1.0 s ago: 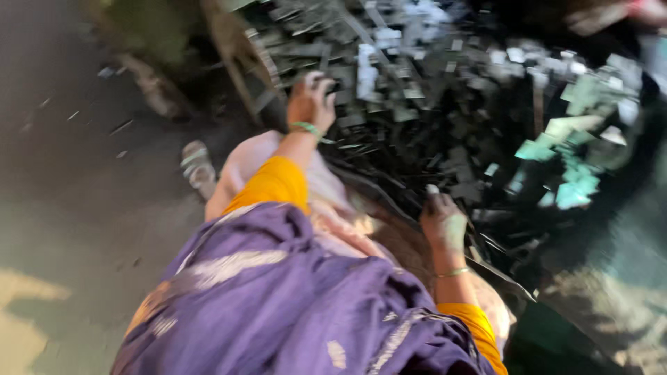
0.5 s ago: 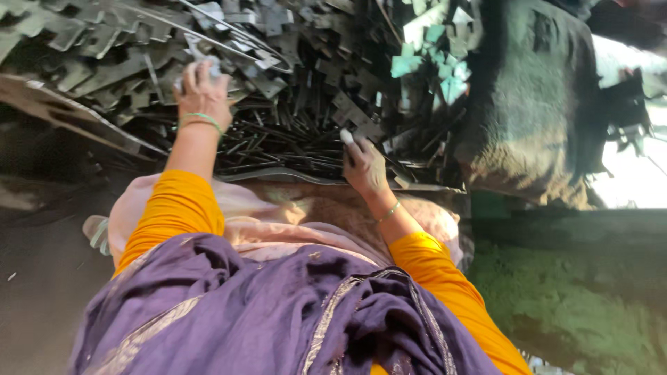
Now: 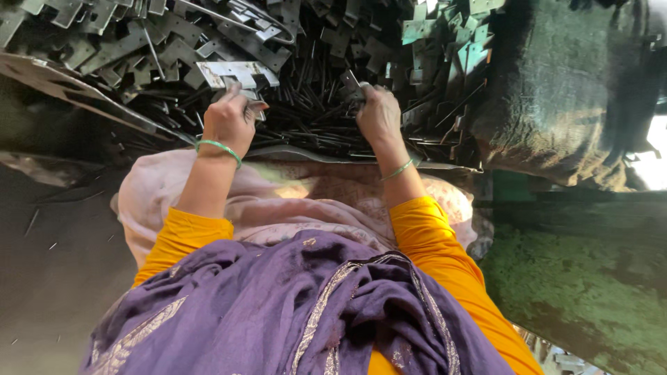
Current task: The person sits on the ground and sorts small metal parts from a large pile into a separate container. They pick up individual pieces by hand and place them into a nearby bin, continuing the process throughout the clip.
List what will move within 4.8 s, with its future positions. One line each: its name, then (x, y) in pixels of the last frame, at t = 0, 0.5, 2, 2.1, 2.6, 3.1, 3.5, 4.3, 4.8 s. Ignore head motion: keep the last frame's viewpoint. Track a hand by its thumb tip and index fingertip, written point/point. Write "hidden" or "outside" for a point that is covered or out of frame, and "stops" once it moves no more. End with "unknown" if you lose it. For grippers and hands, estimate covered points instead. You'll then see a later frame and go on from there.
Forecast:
notched metal hinge leaf: (238, 74) (238, 114) (244, 137) (252, 147) (232, 152) (244, 176) (195, 211) (582, 79) (575, 78)
notched metal hinge leaf: (353, 89) (393, 120) (335, 135) (329, 135) (338, 121) (262, 153) (237, 178) (584, 82) (582, 79)
left hand: (262, 103)/(242, 93) (220, 123)/(206, 88) (253, 105)/(257, 103) (264, 115)/(269, 110) (257, 114)/(270, 106) (237, 115)/(287, 111) (262, 108)/(291, 114) (233, 100)/(231, 76) (238, 63)/(235, 61)
right hand: (363, 104)/(363, 82) (391, 123)/(407, 90) (362, 135)/(341, 108) (357, 136)/(334, 111) (377, 115)/(365, 104) (307, 149)/(303, 123) (299, 176)/(287, 153) (552, 87)/(560, 78) (415, 110)/(401, 104)

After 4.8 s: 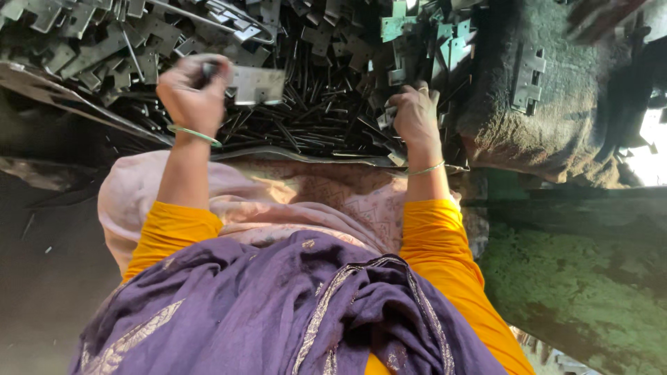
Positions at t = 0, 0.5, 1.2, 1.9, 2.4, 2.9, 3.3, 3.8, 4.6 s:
notched metal hinge leaf: (250, 84) (271, 78) (256, 101) (320, 100) (529, 66) (505, 72) stops
notched metal hinge leaf: (392, 117) (377, 84) (375, 110) (332, 107) (532, 68) (517, 74) stops
notched metal hinge leaf: hidden hidden hidden hidden (246, 73) (234, 38) (282, 111) (277, 113) (588, 72)
notched metal hinge leaf: hidden hidden hidden hidden (347, 75) (344, 69) (376, 87) (379, 98) (593, 73)
left hand: (224, 66)/(220, 65) (294, 97)/(293, 72) (261, 79)/(267, 72) (327, 122)/(317, 101) (267, 108)/(275, 89) (227, 63)/(213, 37) (278, 111)/(293, 100) (288, 92)/(293, 81) (259, 97)/(249, 69)
right hand: (403, 110)/(389, 104) (403, 73)/(408, 59) (378, 106)/(376, 81) (358, 118)/(348, 96) (524, 74)/(550, 42) (361, 87)/(355, 70) (391, 90)/(397, 65) (379, 106)/(386, 77) (531, 83)/(538, 72)

